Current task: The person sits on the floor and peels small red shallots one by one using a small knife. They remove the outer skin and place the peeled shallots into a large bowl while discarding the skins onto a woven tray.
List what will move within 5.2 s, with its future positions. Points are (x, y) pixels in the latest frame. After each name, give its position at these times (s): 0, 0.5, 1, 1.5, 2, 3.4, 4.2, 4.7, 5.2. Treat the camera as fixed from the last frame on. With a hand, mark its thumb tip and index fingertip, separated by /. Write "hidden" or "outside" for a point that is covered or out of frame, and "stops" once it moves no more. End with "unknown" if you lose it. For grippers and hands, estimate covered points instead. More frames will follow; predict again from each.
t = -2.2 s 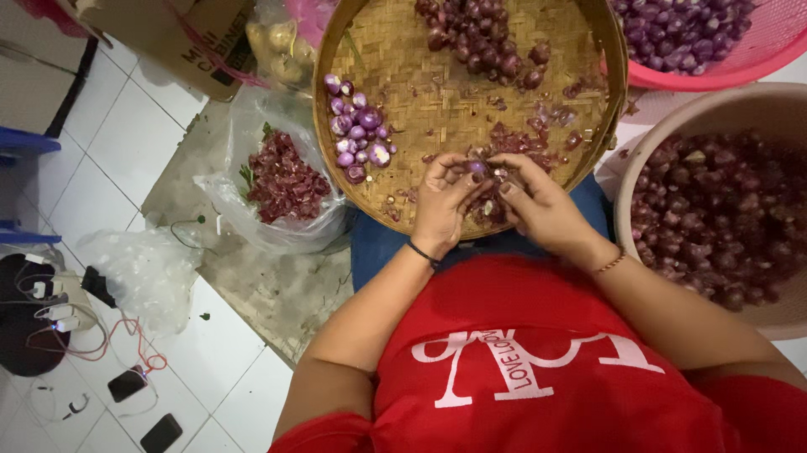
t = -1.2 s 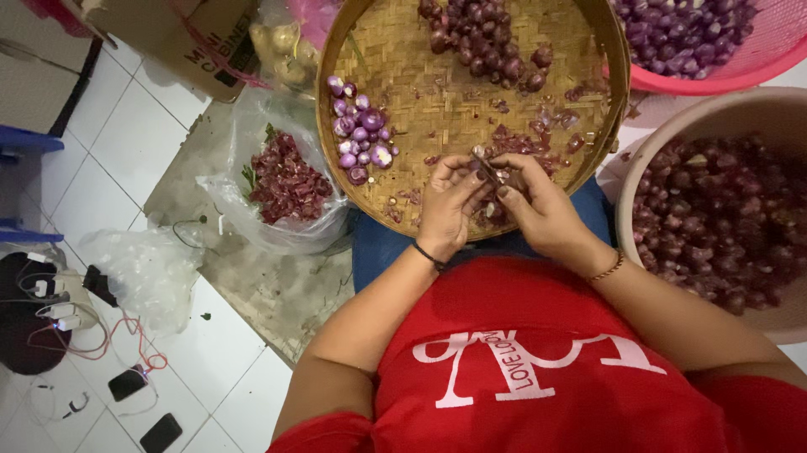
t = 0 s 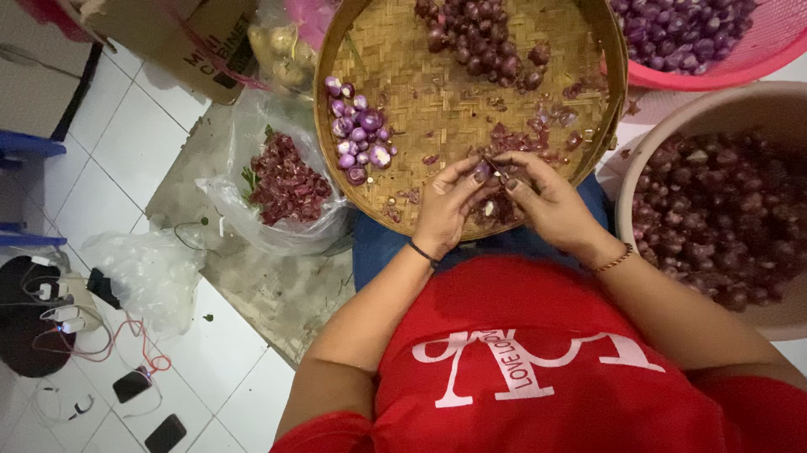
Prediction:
small knife: (493, 166) (511, 155) (503, 167) (487, 170) (502, 166) (492, 175) (489, 178) (508, 156) (518, 179)
small red shallot: (482, 171) (481, 170) (467, 161) (471, 170) (476, 167) (468, 166) (472, 175) (473, 170) hidden
left hand: (476, 177)/(482, 157) (474, 177)/(478, 163) (461, 168)/(460, 153) (471, 173)/(465, 159) (469, 173)/(468, 159) (467, 172)/(468, 154) (479, 182)/(481, 163) (471, 180)/(469, 163) (394, 116)/(391, 105)
right hand: (507, 186)/(498, 162) (521, 178)/(513, 149) (521, 184)/(512, 159) (503, 191)/(489, 158) (514, 184)/(499, 156) (505, 194)/(488, 166) (511, 195)/(502, 160) (525, 181)/(518, 150) (531, 197)/(520, 169)

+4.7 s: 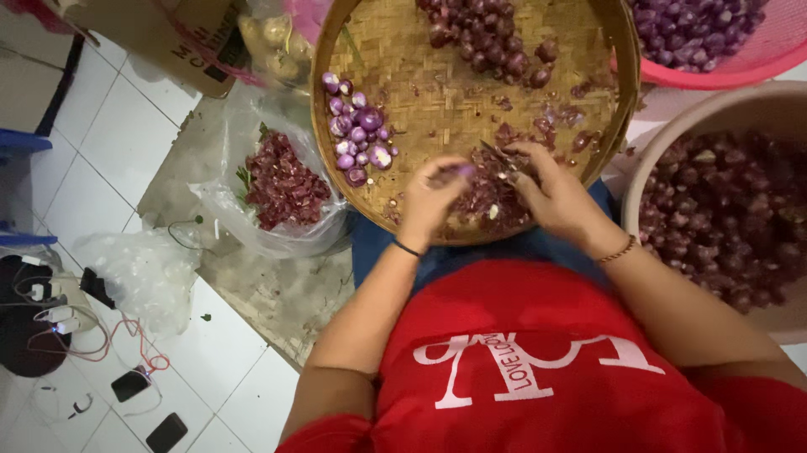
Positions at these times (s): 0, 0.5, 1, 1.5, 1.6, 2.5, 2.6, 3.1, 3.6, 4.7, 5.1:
small knife: (499, 156) (511, 178) (555, 165) (494, 155) (482, 160) (475, 165) (475, 165) (481, 152) (521, 143) (478, 164) (511, 155)
plump red shallot: (517, 64) (517, 64) (497, 101) (479, 136) (473, 148) (468, 171) (469, 171) (477, 170) (477, 172) stops
left hand: (463, 179)/(462, 163) (386, 115)/(382, 105) (504, 77)/(523, 60) (476, 157)/(482, 119) (475, 168)/(476, 131) (476, 179)/(472, 150) (477, 180)/(471, 154) (481, 183)/(475, 152) (475, 184)/(473, 154) (468, 173)/(461, 155) (459, 176)/(467, 156)
right hand: (517, 180)/(510, 149) (523, 196)/(512, 168) (556, 190)/(548, 159) (512, 177)/(512, 133) (503, 181)/(501, 134) (495, 184)/(494, 153) (493, 182)/(492, 153) (494, 175)/(494, 154) (515, 154)/(517, 134) (495, 183)/(489, 157) (511, 174)/(503, 151)

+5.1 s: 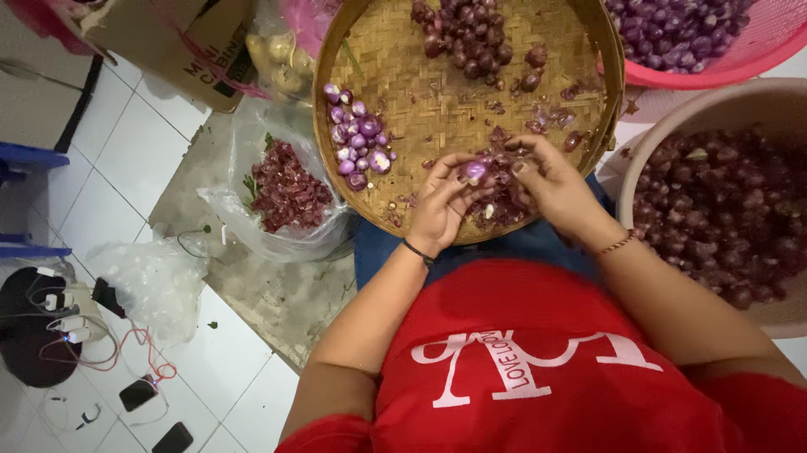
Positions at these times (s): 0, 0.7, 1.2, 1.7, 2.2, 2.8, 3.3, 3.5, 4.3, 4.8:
small knife: (514, 154) (506, 156) (478, 176) (486, 169) (495, 170) (519, 155) (510, 165) (488, 180) (515, 174) (477, 178)
right hand: (514, 172)/(506, 150) (509, 176)/(501, 153) (498, 196)/(490, 157) (499, 188)/(488, 162) (505, 190)/(492, 164) (522, 171)/(512, 143) (516, 190)/(509, 158) (509, 198)/(495, 156) (516, 191)/(505, 172) (499, 200)/(491, 161)

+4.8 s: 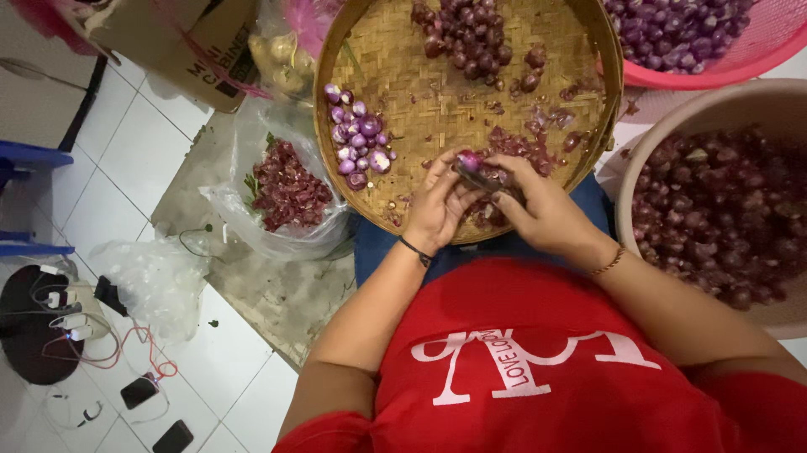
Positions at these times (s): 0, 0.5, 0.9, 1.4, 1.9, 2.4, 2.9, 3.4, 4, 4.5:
small knife: (477, 177) (482, 174) (484, 175) (496, 168) (505, 156) (529, 158) (477, 180) (485, 173) (480, 177) (497, 167)
plump red shallot: (468, 161) (465, 168) (468, 169) (474, 170) (474, 178) (462, 165) (467, 165) (467, 170) (471, 169) (477, 174)
right hand: (499, 200)/(491, 160) (500, 193)/(488, 163) (499, 193)/(490, 163) (501, 186)/(489, 162) (516, 177)/(506, 150) (530, 175)/(517, 150) (494, 198)/(490, 162) (495, 185)/(486, 158) (498, 197)/(492, 163) (507, 180)/(497, 159)

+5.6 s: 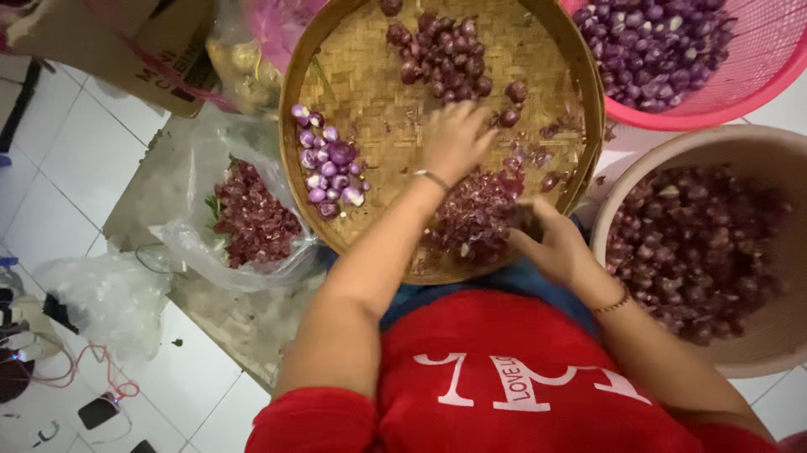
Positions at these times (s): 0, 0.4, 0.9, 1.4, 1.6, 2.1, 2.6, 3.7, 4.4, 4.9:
small knife: (523, 216) (544, 203) (454, 218) (449, 217) (449, 216) (449, 217) (455, 208) (487, 199) (451, 216) (455, 217)
small red shallot: (508, 117) (505, 114) (435, 218) (431, 227) (432, 228) (435, 226) stops
left hand: (497, 134)/(488, 110) (517, 122)/(516, 109) (448, 217)/(453, 189) (449, 224)/(453, 197) (449, 223)/(453, 196) (450, 222)/(452, 197) (453, 219)/(451, 195) (437, 218)/(429, 199) (448, 222)/(433, 202) (447, 220)/(434, 200)
right hand: (511, 235)/(515, 206) (543, 221)/(537, 205) (478, 237)/(471, 197) (471, 237)/(465, 206) (471, 236)/(464, 204) (470, 234)/(466, 202) (469, 225)/(464, 206) (491, 220)/(485, 200) (470, 237)/(461, 208) (469, 239)/(460, 208)

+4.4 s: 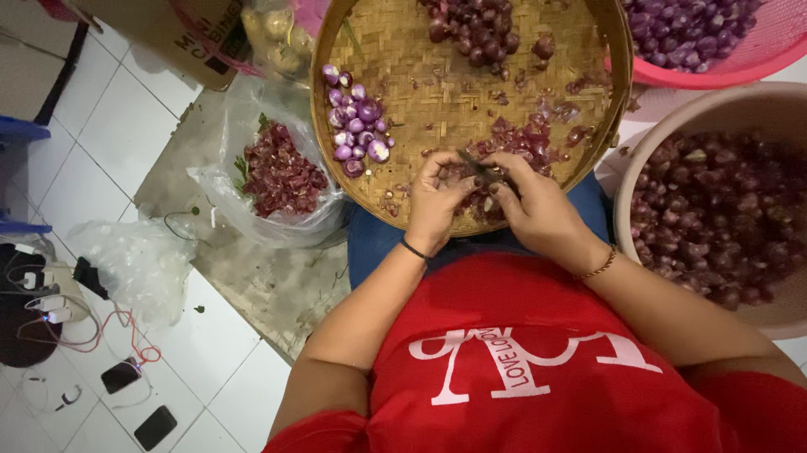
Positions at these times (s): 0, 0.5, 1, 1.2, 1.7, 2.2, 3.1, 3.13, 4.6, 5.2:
small knife: (479, 169) (483, 170) (496, 164) (499, 168) (526, 152) (489, 173) (544, 141) (544, 139) (494, 175) (523, 159)
left hand: (474, 181)/(460, 160) (474, 179)/(461, 159) (470, 182)/(466, 160) (465, 178)/(465, 156) (460, 171)/(467, 157) (471, 175)/(469, 164) (467, 176)/(470, 159) (468, 176)/(471, 158) (483, 182)/(488, 169) (472, 183)/(476, 167)
right hand: (497, 190)/(490, 161) (497, 192)/(489, 161) (506, 182)/(496, 159) (506, 186)/(496, 160) (529, 169)/(521, 143) (500, 192)/(492, 160) (540, 167)/(538, 132) (539, 169)/(538, 129) (510, 193)/(497, 169) (530, 175)/(519, 153)

